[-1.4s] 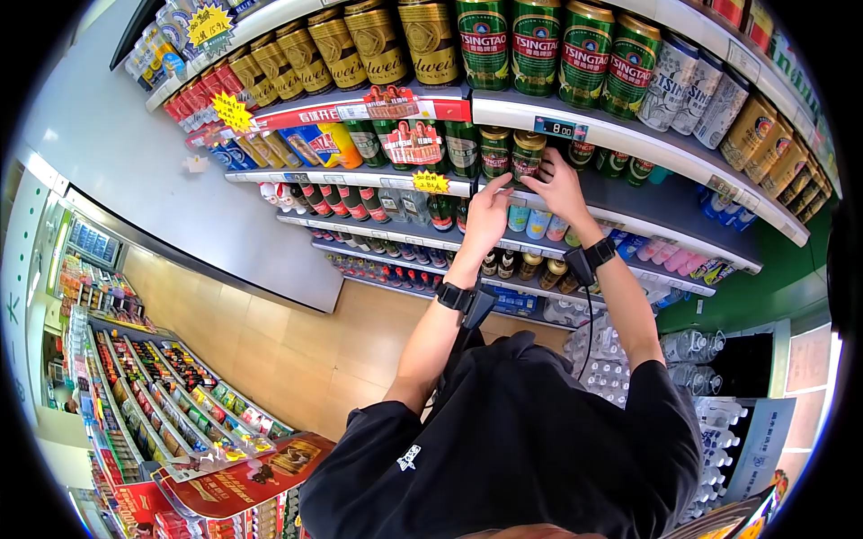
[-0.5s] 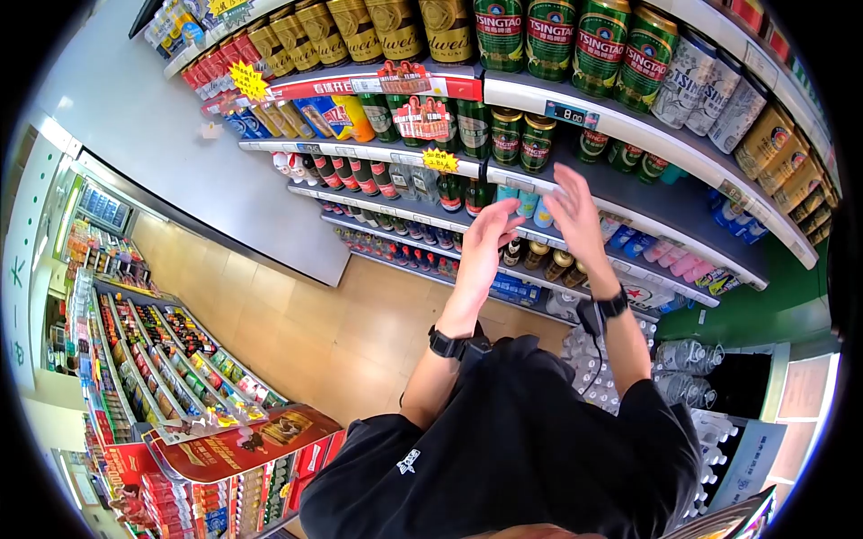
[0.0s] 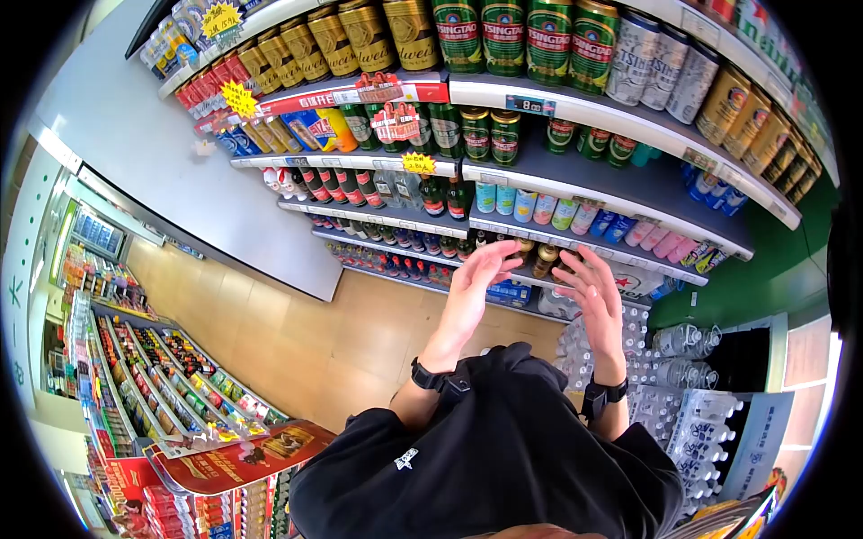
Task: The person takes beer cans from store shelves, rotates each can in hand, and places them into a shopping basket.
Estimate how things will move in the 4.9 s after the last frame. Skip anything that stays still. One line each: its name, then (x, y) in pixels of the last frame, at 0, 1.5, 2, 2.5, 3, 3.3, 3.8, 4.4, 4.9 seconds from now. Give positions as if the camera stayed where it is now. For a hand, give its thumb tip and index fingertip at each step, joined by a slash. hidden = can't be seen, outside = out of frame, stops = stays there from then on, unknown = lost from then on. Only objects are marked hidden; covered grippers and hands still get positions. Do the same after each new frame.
left hand: (497, 255)/(512, 243) (546, 529)/(567, 514) outside unknown
right hand: (588, 284)/(582, 248) outside unknown

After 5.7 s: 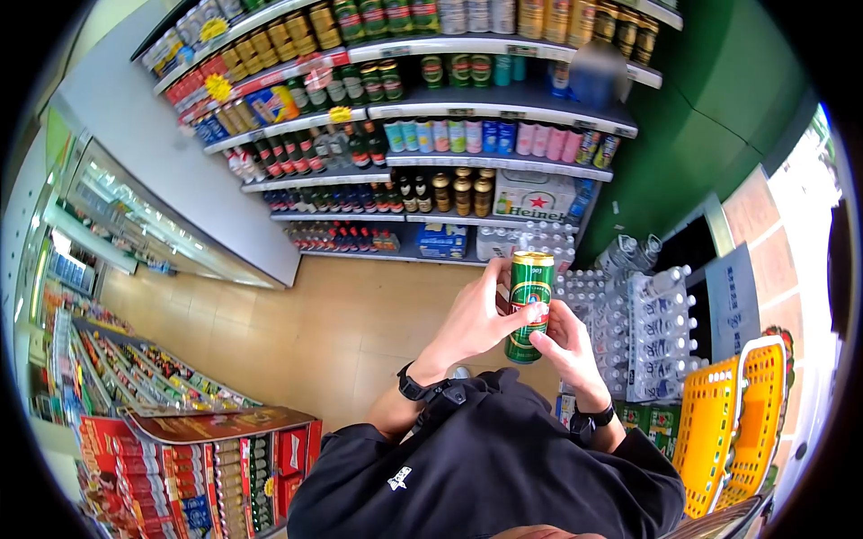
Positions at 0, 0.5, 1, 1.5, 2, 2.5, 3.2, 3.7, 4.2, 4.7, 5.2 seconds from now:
green Tsingtao can with gold top: (529, 306) (447, 278) (418, 202) (413, 117) (412, 77) stops
left hand: (541, 309)/(517, 269) (437, 274)/(436, 257) (409, 198)/(407, 189) (406, 117)/(403, 109) (400, 85)/(399, 73) (393, 90)/(399, 75) (396, 92)/(401, 75) (395, 90)/(399, 76) (394, 89)/(399, 76) (404, 100)/(409, 89) (412, 124)/(417, 111)
right hand: (533, 336)/(534, 306) (456, 299)/(459, 280) (424, 215)/(426, 205) (415, 129)/(418, 120) (412, 95)/(420, 77) (412, 91)/(420, 74) (412, 91)/(416, 79) (428, 86)/(423, 77) (432, 84)/(429, 73) (437, 98)/(435, 87) (457, 121)/(462, 102)

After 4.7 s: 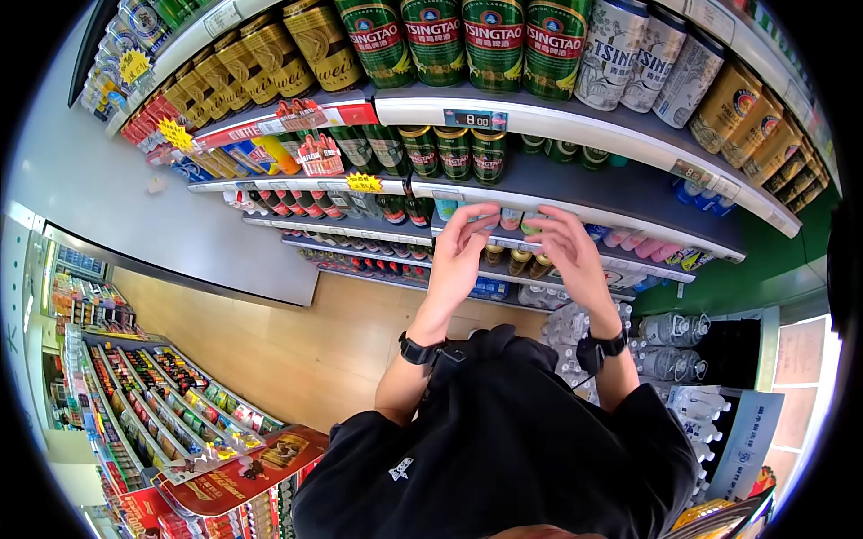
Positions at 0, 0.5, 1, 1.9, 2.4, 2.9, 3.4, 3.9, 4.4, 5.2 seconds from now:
left hand: (486, 233)/(496, 208) (504, 325)/(515, 296) (503, 475)/(520, 456) outside unknown
right hand: (546, 241)/(541, 209) (582, 357)/(597, 303) (583, 508)/(613, 468) outside unknown

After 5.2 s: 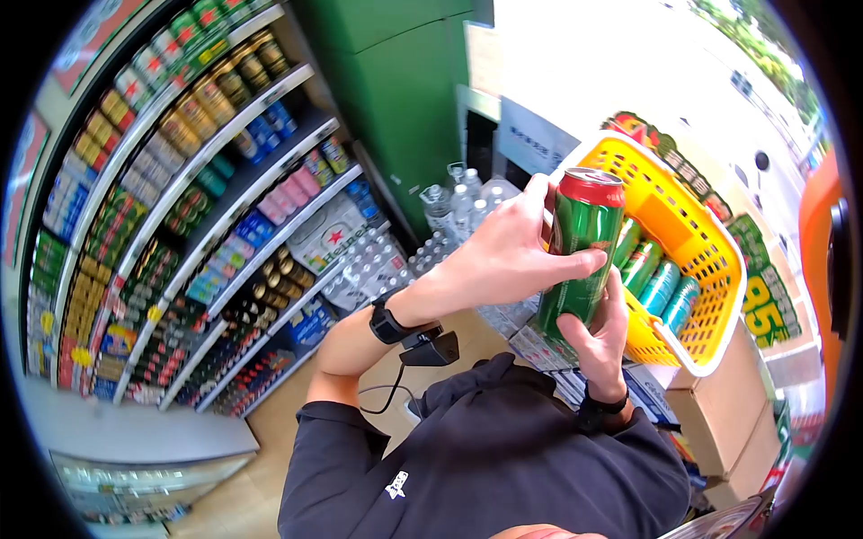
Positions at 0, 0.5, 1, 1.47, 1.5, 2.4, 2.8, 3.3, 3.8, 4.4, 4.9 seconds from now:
green Tsingtao can with red top: (581, 253) (310, 335) (209, 384) (192, 378) (191, 375) (170, 249) (171, 239) stops
left hand: (588, 261)/(566, 205) (311, 323)/(332, 297) (210, 383)/(214, 358) (183, 374)/(190, 354) (182, 371)/(189, 352) (170, 264)/(156, 250) (172, 251)/(157, 241) (174, 247)/(164, 243) (178, 252)/(169, 253) (175, 261)/(170, 261) (169, 297)/(172, 289)
right hand: (560, 318)/(588, 251) (371, 353)/(342, 333) (233, 402)/(238, 367) (211, 388)/(215, 363) (209, 385)/(213, 360) (187, 263)/(180, 241) (185, 246)/(174, 227) (184, 246)/(178, 226) (179, 248)/(176, 232) (181, 251)/(179, 230) (180, 265)/(182, 253)

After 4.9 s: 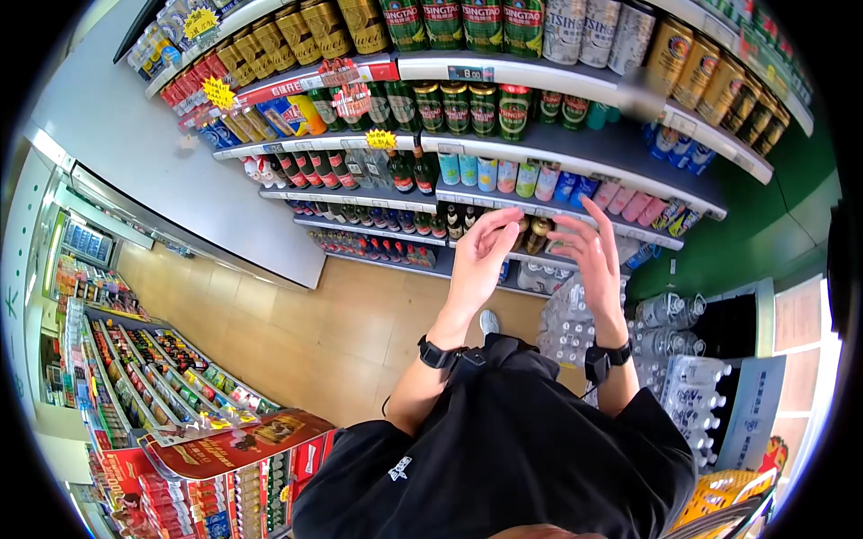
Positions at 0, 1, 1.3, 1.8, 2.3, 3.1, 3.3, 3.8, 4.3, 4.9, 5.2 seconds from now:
green Tsingtao can with red top: hidden hidden hidden (709, 517) (709, 517) (715, 522) (725, 522) hidden hidden (667, 523) (601, 499)
left hand: (514, 228)/(516, 211) (651, 467)/(665, 455) (706, 517)/(712, 506) unknown
right hand: (593, 235)/(586, 200) (678, 534)/(707, 487) outside unknown

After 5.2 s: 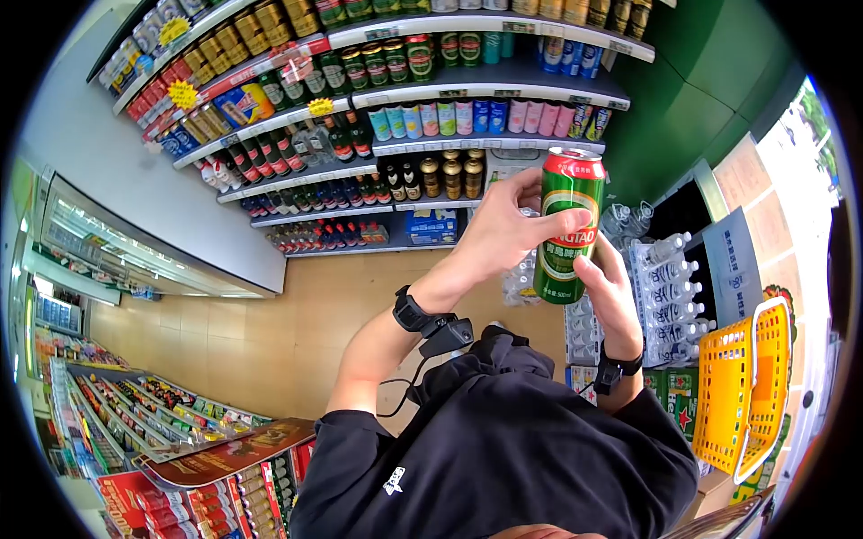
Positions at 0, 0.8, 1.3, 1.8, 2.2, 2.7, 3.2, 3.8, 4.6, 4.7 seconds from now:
green Tsingtao can with red top: (568, 225) (487, 157) (475, 75) (458, 54) (453, 51) (445, 54) stops
left hand: (586, 222)/(572, 190) (498, 150)/(485, 134) (486, 80)/(472, 65) (466, 65)/(444, 47) (454, 65)/(437, 47) (433, 74)/(422, 59) (431, 79)/(417, 66) (447, 90)/(438, 83) (530, 218)/(531, 202) (554, 235)/(556, 219)
right hand: (576, 258)/(569, 221) (493, 179)/(495, 161) (477, 99)/(480, 80) (461, 77)/(465, 51) (452, 71)/(459, 48) (445, 65)/(449, 51) (444, 65)/(448, 52) (480, 89)/(480, 78) (601, 238)/(604, 209) (626, 263)/(632, 233)

